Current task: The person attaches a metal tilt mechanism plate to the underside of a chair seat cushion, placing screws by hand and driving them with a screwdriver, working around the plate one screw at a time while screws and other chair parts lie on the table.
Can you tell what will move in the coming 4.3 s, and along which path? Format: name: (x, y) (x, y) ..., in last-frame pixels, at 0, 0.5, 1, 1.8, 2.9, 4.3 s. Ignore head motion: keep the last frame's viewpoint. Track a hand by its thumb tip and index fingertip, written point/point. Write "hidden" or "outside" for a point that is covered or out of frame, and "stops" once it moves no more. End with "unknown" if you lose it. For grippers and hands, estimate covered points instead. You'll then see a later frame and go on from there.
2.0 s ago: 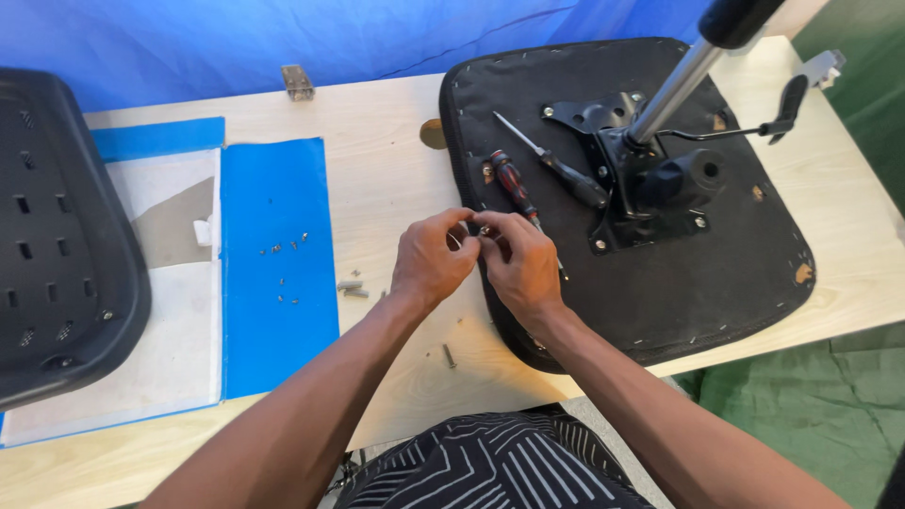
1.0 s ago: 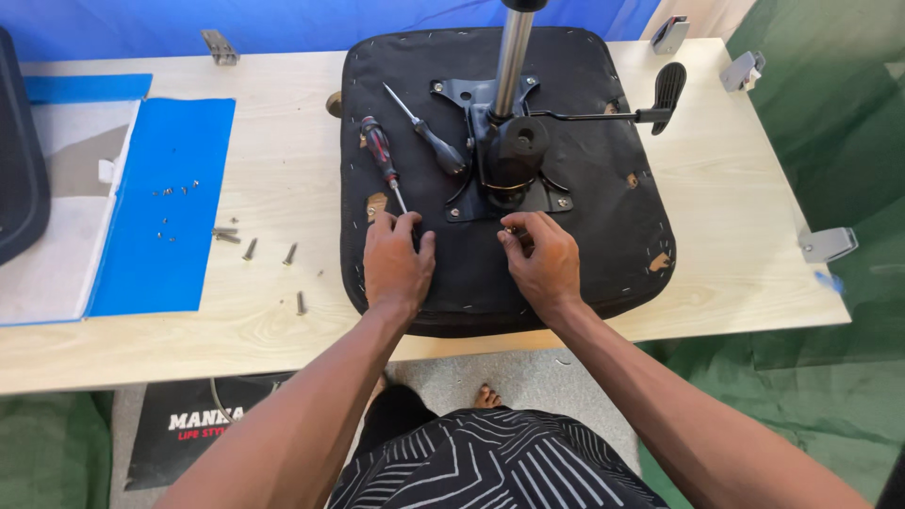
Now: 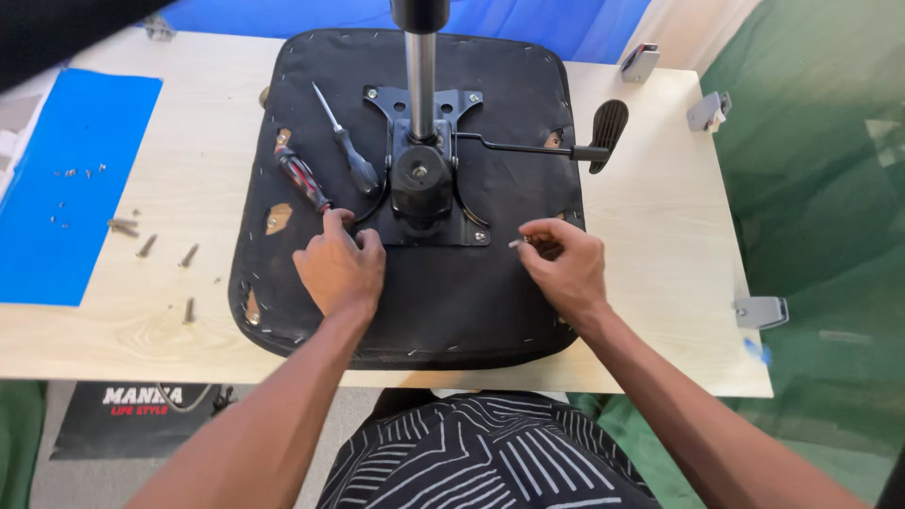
small silver screw: (518, 242) (596, 280) (595, 279) (568, 282) (571, 287) (576, 277)
left hand: (361, 233)/(351, 220) (592, 285)/(589, 267) (591, 287)/(589, 277) (563, 284)/(571, 250) (558, 284)/(563, 262) (571, 289)/(575, 270)
right hand: (522, 245)/(524, 233) (604, 283)/(603, 273) (599, 284)/(603, 277) (572, 284)/(587, 280) (584, 290)/(576, 281) (580, 282)/(578, 279)

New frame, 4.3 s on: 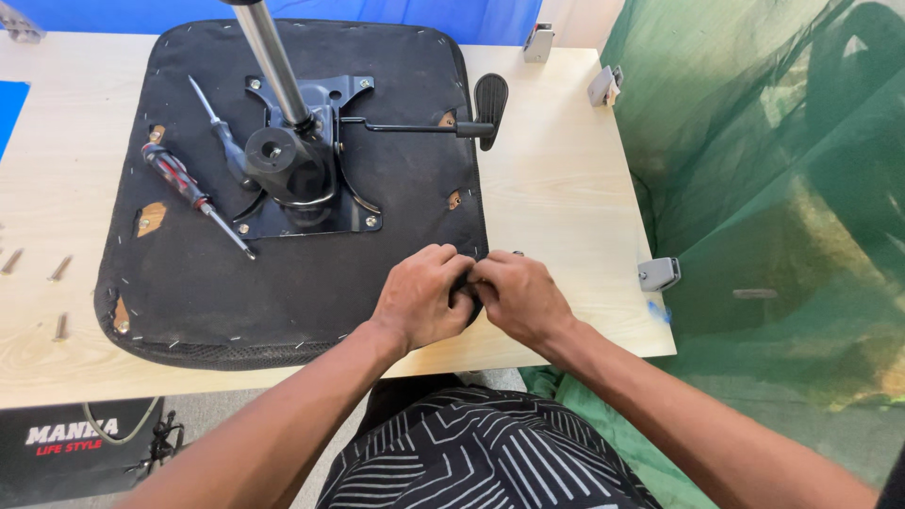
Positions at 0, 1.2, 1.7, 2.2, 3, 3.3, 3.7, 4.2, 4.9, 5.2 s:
left hand: (461, 292)/(468, 273) (471, 301)/(466, 281) (468, 296)/(462, 281) (467, 296)/(466, 262) (452, 285)/(463, 255) (451, 280)/(458, 258) (357, 252)/(341, 229) (293, 233)/(281, 233) (230, 224)/(230, 243) (235, 214)/(250, 220)
right hand: (476, 286)/(475, 283) (484, 288)/(480, 282) (477, 284)/(485, 283) (459, 281)/(494, 289) (470, 288)/(492, 295) (482, 297)/(497, 286) (467, 295)/(494, 300) (462, 299)/(490, 288) (446, 288)/(499, 309) (471, 217)/(488, 262)

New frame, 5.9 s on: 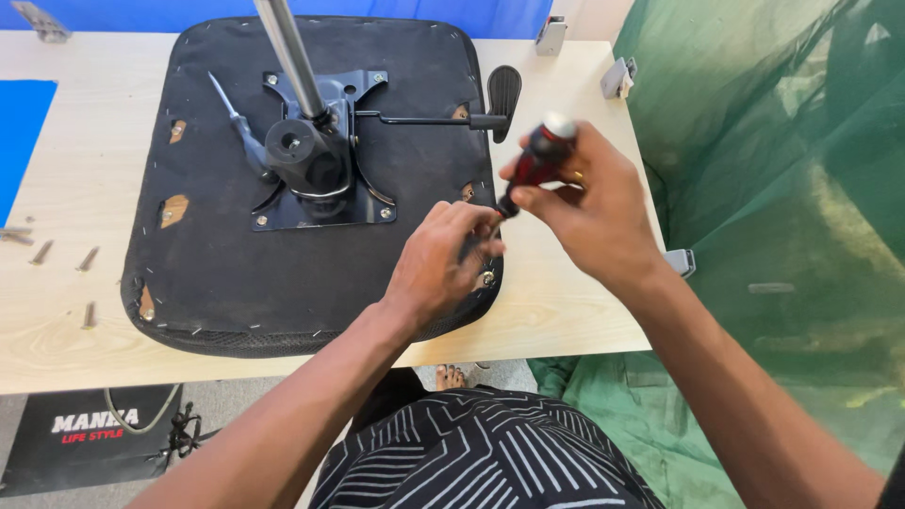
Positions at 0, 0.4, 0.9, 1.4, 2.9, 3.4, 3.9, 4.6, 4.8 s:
red and black screwdriver: (518, 191) (533, 236) (529, 236) (529, 229) (541, 227) (550, 231) (521, 230) (533, 229) (517, 233)
left hand: (495, 243)/(492, 215) (498, 282)/(495, 266) (497, 278)/(494, 269) (502, 278)/(497, 272) (499, 274)/(496, 271) (507, 278)/(493, 269) (501, 276)/(490, 280) (503, 279)/(503, 277) (507, 280)/(510, 276)
right hand: (519, 193)/(530, 143) (536, 245)/(557, 200) (535, 245)/(559, 200) (514, 243)/(543, 197) (500, 230)/(531, 195) (497, 245)/(548, 214) (507, 255)/(507, 207) (505, 254)/(506, 206) (501, 255)/(496, 215)

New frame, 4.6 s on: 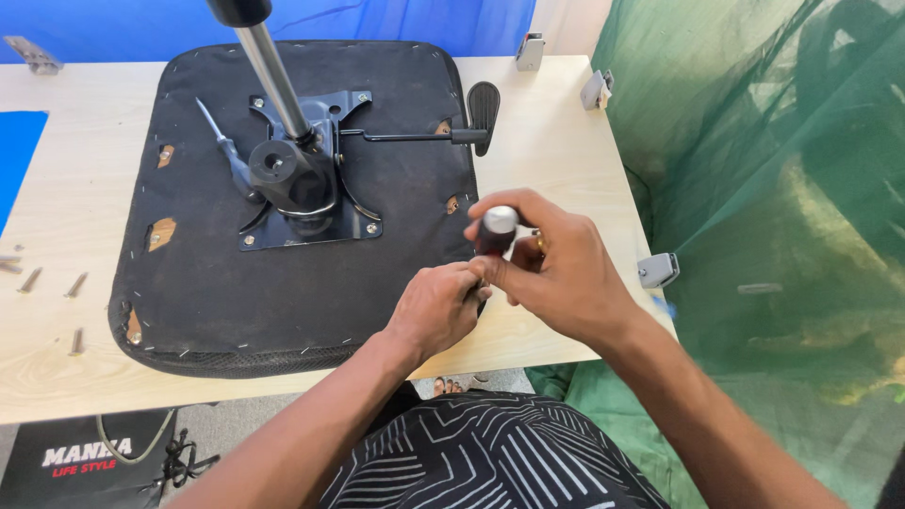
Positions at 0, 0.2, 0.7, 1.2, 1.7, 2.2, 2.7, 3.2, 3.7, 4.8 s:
red and black screwdriver: (491, 246) (476, 250) (497, 242) (503, 242) (501, 235) (509, 223) (513, 242) (492, 240) (494, 241) (506, 243)
right hand: (476, 269)/(474, 222) (472, 270)/(466, 231) (478, 272)/(483, 236) (466, 254)/(486, 230) (493, 256)/(483, 216) (494, 246)/(491, 212) (482, 254)/(501, 222) (486, 265)/(493, 221) (490, 266)/(473, 219) (484, 256)/(515, 228)

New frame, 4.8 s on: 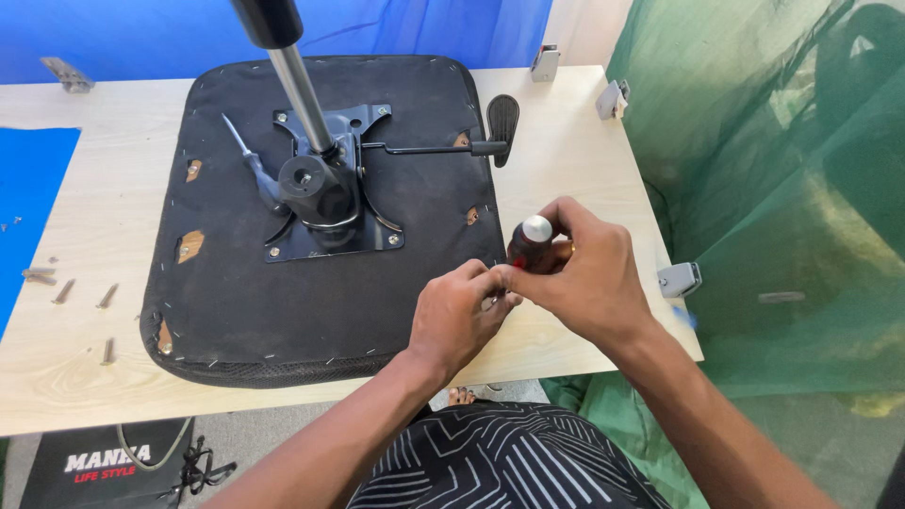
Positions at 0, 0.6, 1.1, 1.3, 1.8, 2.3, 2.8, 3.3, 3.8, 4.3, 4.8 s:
red and black screwdriver: (525, 256) (514, 259) (528, 253) (527, 257) (539, 265) (515, 254) (512, 255) (521, 242) (522, 250) (525, 246) (537, 242)
left hand: (515, 297)/(503, 289) (498, 298)/(502, 293) (500, 294)/(504, 296) (504, 297)/(504, 299) (502, 301)/(506, 297) (507, 300)/(502, 295) (496, 305)/(503, 298) (501, 301)/(500, 303) (514, 302)/(497, 304) (499, 300)/(490, 309) (510, 299)/(502, 297)
right hand: (503, 270)/(533, 241) (509, 286)/(499, 241) (502, 281)/(512, 232) (515, 278)/(508, 233) (496, 284)/(511, 250) (496, 273)/(518, 236) (496, 279)/(502, 236) (513, 268)/(509, 218) (495, 267)/(528, 227) (516, 270)/(512, 238) (499, 252)/(525, 234)

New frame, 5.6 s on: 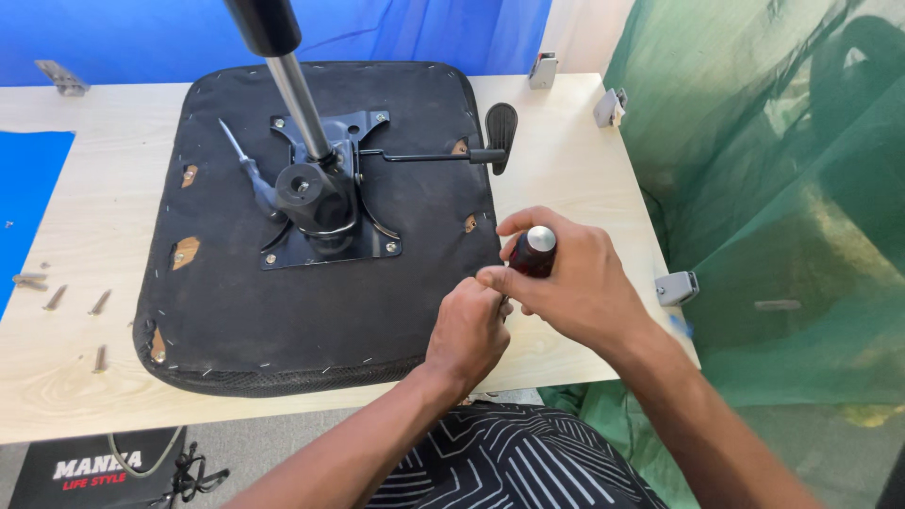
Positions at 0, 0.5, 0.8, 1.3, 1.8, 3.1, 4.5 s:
red and black screwdriver: (529, 259) (522, 257) (521, 259) (527, 273) (532, 263) (542, 271) (535, 265)
left hand: (502, 305)/(504, 307) (512, 304)/(511, 296) (513, 301)/(509, 306) (496, 320)/(514, 311) (505, 311)/(522, 299) (512, 307)/(508, 307) (518, 316)/(503, 307)
right hand: (492, 278)/(507, 234) (504, 276)/(518, 227) (515, 294)/(500, 225) (500, 306)/(495, 234) (508, 282)/(530, 251) (513, 287)/(544, 252) (526, 293)/(519, 261)

